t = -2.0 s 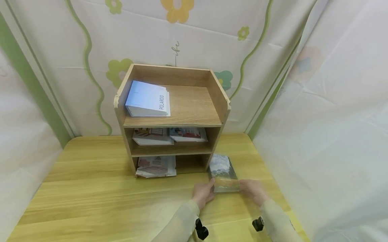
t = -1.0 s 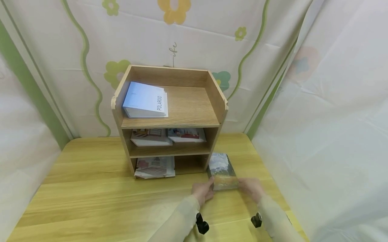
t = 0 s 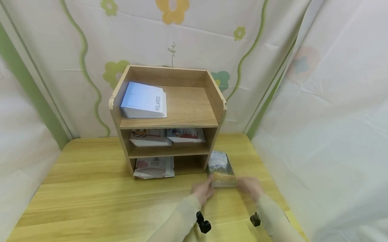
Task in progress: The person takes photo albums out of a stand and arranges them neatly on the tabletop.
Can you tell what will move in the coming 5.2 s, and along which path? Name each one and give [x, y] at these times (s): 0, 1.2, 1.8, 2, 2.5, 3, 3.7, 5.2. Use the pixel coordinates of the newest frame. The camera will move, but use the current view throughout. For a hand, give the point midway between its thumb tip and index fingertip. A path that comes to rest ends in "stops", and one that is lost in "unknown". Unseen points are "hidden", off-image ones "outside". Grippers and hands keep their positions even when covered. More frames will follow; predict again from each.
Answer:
landscape painting photo album: [221, 169] [220, 162] [211, 167] stops
left hand: [209, 181] [210, 177] [208, 176] [209, 177] [209, 184] [201, 175] [177, 161] [125, 123]
right hand: [240, 182] [237, 177] [237, 175] [238, 174] [244, 172] [236, 170] [221, 162] [185, 120]

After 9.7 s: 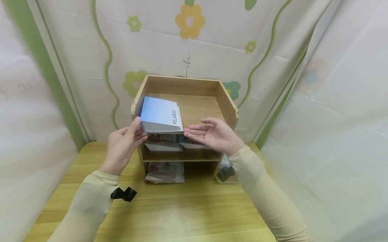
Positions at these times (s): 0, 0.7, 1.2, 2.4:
right hand: [195, 124] [191, 126] [189, 127] [185, 128]

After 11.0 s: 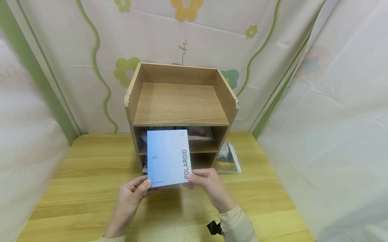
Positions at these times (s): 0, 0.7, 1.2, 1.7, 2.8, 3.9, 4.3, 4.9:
blue Polaroid photo album: [169, 158] [175, 163] [177, 166] [180, 170] [191, 179] [198, 179] [200, 179] [207, 178]
left hand: [152, 180] [159, 184] [161, 187] [163, 190] [178, 199] [186, 198] [190, 196] [196, 195]
right hand: [184, 178] [189, 184] [191, 188] [194, 192] [205, 199] [210, 199] [214, 198] [220, 196]

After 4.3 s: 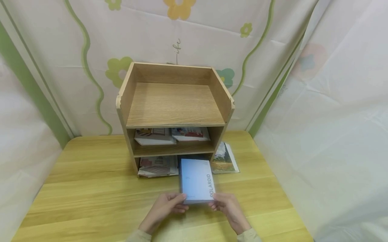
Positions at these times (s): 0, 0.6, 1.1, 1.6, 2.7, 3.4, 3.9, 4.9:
blue Polaroid photo album: [197, 180] [204, 179] [207, 180] [211, 182] [232, 178] [242, 172] [244, 171] [247, 164]
left hand: [186, 198] [193, 197] [197, 198] [203, 201] [224, 194] [237, 187] [240, 181] [245, 177]
right hand: [211, 200] [217, 197] [221, 198] [227, 199] [248, 195] [258, 189] [261, 185] [264, 176]

